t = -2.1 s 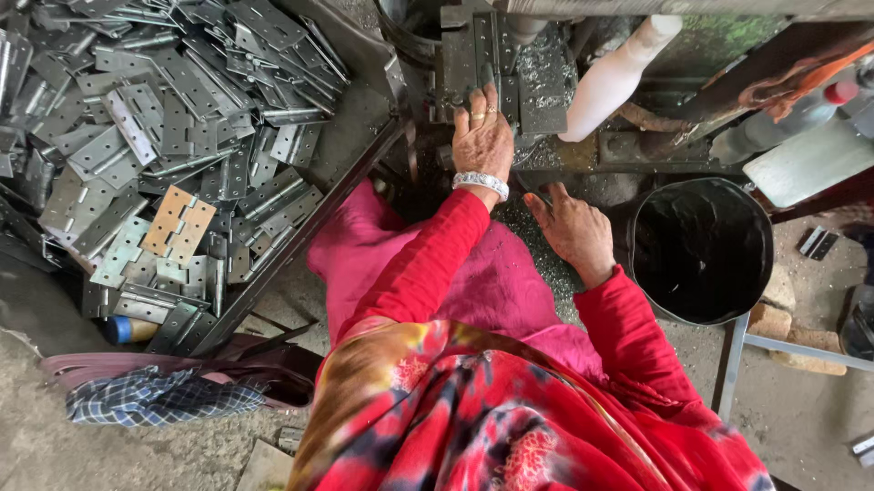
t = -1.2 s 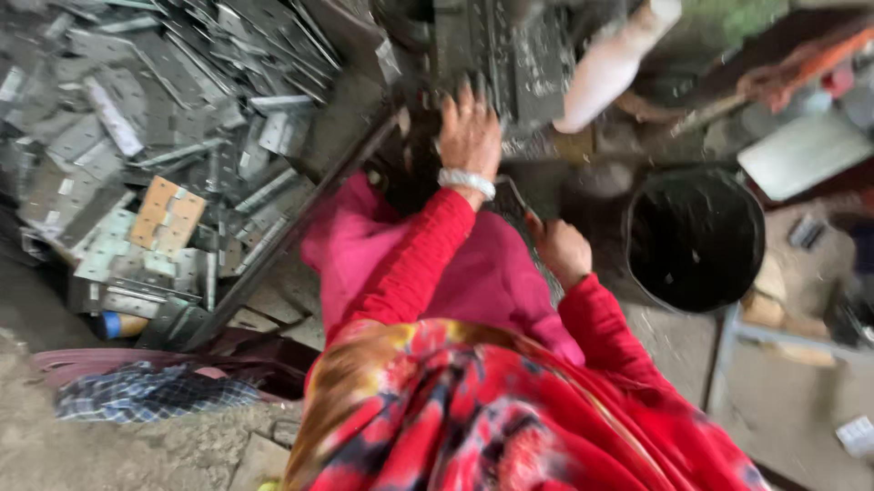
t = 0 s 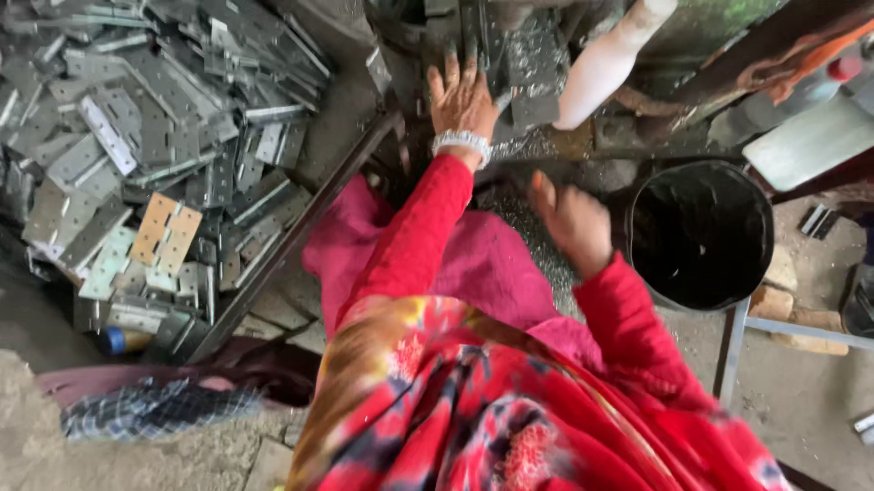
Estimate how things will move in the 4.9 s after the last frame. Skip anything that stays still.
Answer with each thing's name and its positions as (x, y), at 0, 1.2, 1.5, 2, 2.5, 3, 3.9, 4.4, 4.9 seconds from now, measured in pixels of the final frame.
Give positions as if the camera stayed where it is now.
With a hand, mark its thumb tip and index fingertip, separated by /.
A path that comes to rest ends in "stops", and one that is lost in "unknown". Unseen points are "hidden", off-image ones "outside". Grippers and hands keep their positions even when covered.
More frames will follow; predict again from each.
bent metal lever handle: (516, 183) (524, 193) (521, 191) (526, 206) (524, 197) (515, 207) (518, 187) (525, 183) (527, 180)
steel hinge: (472, 38) (484, 121) (488, 93) (491, 81) (484, 62) (474, 65) hidden hidden hidden
steel hinge: (280, 113) (280, 113) (280, 113) (280, 113) (280, 113) (280, 113) (280, 113) (267, 103) (410, 152)
left hand: (511, 97)/(478, 77) (495, 152)/(479, 127) (497, 119)/(485, 106) (499, 108)/(487, 100) (490, 103)/(485, 90) (492, 105)/(477, 96) (357, 163)/(356, 139) (304, 127)/(304, 120) (393, 136)/(391, 125)
right hand: (538, 198)/(556, 220) (541, 179)/(553, 191) (536, 182)/(550, 190) (537, 215)/(553, 235) (534, 208)/(545, 224) (531, 215)/(547, 236) (545, 161)/(567, 169) (548, 155)/(565, 161) (551, 157)/(568, 167)

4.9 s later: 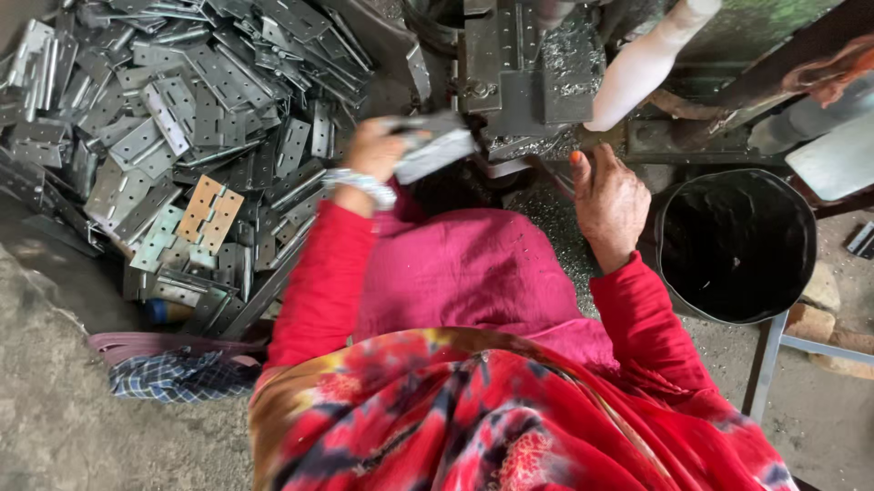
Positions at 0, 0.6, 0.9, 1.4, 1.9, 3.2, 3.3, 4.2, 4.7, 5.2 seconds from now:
bent metal lever handle: (552, 176) (554, 177) (556, 177) (550, 184) (543, 203) (543, 198) (548, 200) (551, 190) (548, 187) (541, 177)
steel hinge: (434, 146) (505, 102) (488, 85) (504, 94) (506, 78) (509, 50) (512, 53) (518, 131) (501, 102) (510, 99)
left hand: (419, 133)/(417, 122) (501, 137)/(525, 105) (480, 134)/(501, 101) (524, 128)/(505, 102) (530, 111)/(507, 89) (544, 97)/(506, 55) (546, 103)/(506, 62) (501, 159)/(504, 150) (510, 116)/(502, 98) (524, 124)/(503, 113)
right hand: (576, 152)/(594, 163) (575, 158)/(593, 171) (575, 157)/(592, 168) (572, 162)/(588, 172) (554, 215)/(573, 242) (556, 214)/(574, 228) (556, 212)/(569, 241) (583, 143)/(582, 151) (578, 152)/(582, 169) (556, 163)/(574, 174)

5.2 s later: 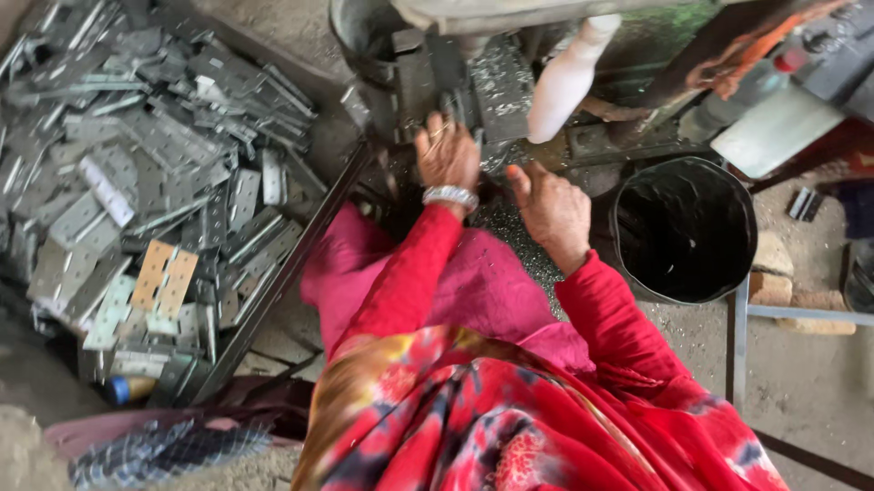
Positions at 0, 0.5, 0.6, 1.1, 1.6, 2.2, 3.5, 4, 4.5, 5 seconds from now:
bent metal lever handle: (500, 181) (495, 200) (494, 203) (490, 219) (487, 190) (489, 190) (488, 186) (485, 194) (489, 183) (485, 194)
steel hinge: (457, 112) (446, 84) (444, 99) (431, 111) (437, 110) (440, 108) (442, 107) (439, 119) (446, 107) (435, 107)
left hand: (477, 131)/(456, 123) (446, 112)/(440, 118) (458, 120)/(441, 125) (444, 133)/(424, 124) (449, 140)/(429, 136) (447, 144)/(430, 134) (451, 138)/(432, 127) (448, 141)/(431, 135) (448, 142)/(436, 129) (452, 129)/(435, 124)
right hand: (511, 167)/(531, 174) (505, 207)/(523, 225) (491, 209)/(514, 224) (490, 233)/(510, 238) (507, 221)/(514, 211) (508, 218)/(518, 214) (508, 214)/(515, 209) (505, 210)/(511, 211) (512, 205)/(517, 202) (501, 218)/(512, 215)

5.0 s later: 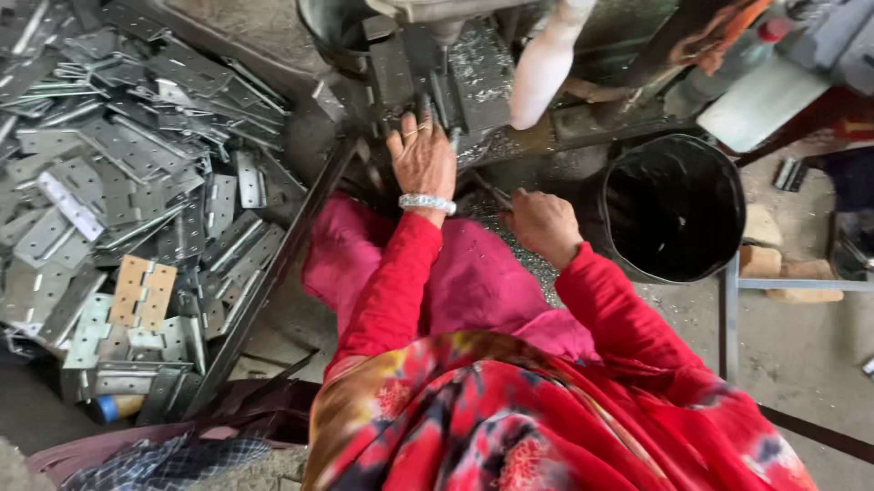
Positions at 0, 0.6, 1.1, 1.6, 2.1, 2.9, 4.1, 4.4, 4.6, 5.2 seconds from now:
bent metal lever handle: (492, 191) (497, 191) (500, 192) (501, 195) (503, 195) (501, 194) (476, 179) (461, 180) (462, 180) (509, 185)
steel hinge: (436, 105) (436, 90) (441, 95) (427, 76) (427, 69) (413, 58) hidden hidden hidden hidden
left hand: (455, 127)/(436, 123) (454, 117)/(432, 115) (459, 122)/(434, 124) (439, 104)/(428, 86) (433, 100)/(426, 84) (430, 91)/(421, 72) (208, 93)/(213, 97) (212, 167)/(211, 174) (225, 156)/(223, 162) (279, 126)/(282, 95)
right hand: (510, 215)/(521, 211) (505, 214)/(528, 208) (506, 215)/(529, 208) (505, 213)/(521, 216) (505, 207)/(525, 212) (507, 212)/(528, 216) (494, 183)/(519, 186) (474, 194)/(496, 188) (478, 194)/(500, 186) (520, 197)/(547, 195)

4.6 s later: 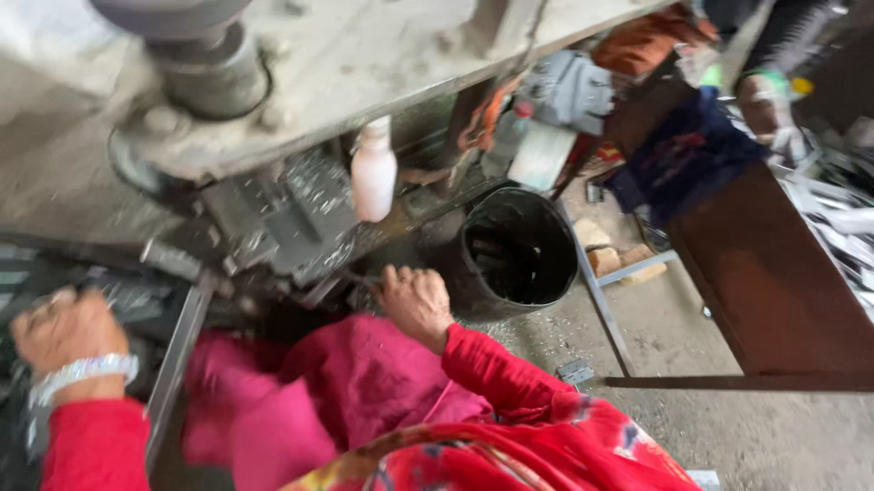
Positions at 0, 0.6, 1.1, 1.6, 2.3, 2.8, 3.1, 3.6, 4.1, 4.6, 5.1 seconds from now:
bent metal lever handle: (361, 280) (404, 274) (404, 273) (415, 270) (402, 282) (397, 275) (387, 268) (401, 259) (396, 271) (409, 271) (428, 296)
steel hinge: hidden hidden (154, 275) (125, 257) (344, 240) (326, 225) (331, 236) (358, 220) (337, 228) (343, 220) (343, 209)
left hand: (100, 310)/(97, 317) (163, 266)/(163, 236) (146, 292)/(138, 280) (118, 286)/(103, 268) (366, 268)/(338, 257) (351, 231)/(331, 226) (354, 257)/(329, 228) (366, 254)/(363, 229) (357, 254)/(350, 247) (377, 239)/(346, 223) (369, 234)/(335, 216)
right hand: (379, 288)/(397, 276) (416, 283)/(439, 276) (413, 279)/(437, 277) (425, 279)/(451, 276) (415, 302)/(435, 291) (406, 292)/(429, 281) (386, 289)/(411, 274) (403, 278)/(426, 268) (407, 287)/(429, 276) (414, 291)/(432, 271) (433, 312)/(453, 312)

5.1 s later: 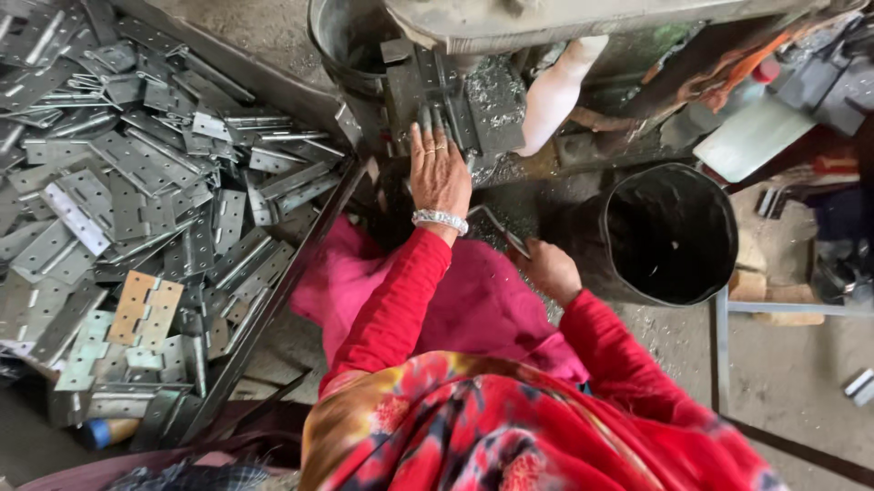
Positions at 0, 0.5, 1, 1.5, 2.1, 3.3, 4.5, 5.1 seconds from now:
bent metal lever handle: (505, 233) (504, 223) (490, 213) (490, 214) (486, 209) (485, 207) (496, 217) (492, 216)
steel hinge: (447, 120) (432, 108) (420, 99) (425, 98) (425, 131) (444, 145) (430, 111) (425, 106)
left hand: (467, 153)/(437, 127) (447, 143)/(436, 127) (442, 136)/(430, 117) (441, 134)/(436, 117) (460, 167)/(434, 140) (433, 174)/(437, 145) (442, 134)/(428, 118) (453, 141)/(428, 117)
right hand: (508, 251)/(526, 256) (502, 241)/(524, 247) (500, 230)/(520, 236) (503, 232)/(530, 238) (498, 219)/(512, 205) (499, 190)/(514, 198) (494, 231)/(516, 236) (495, 222)/(513, 232)

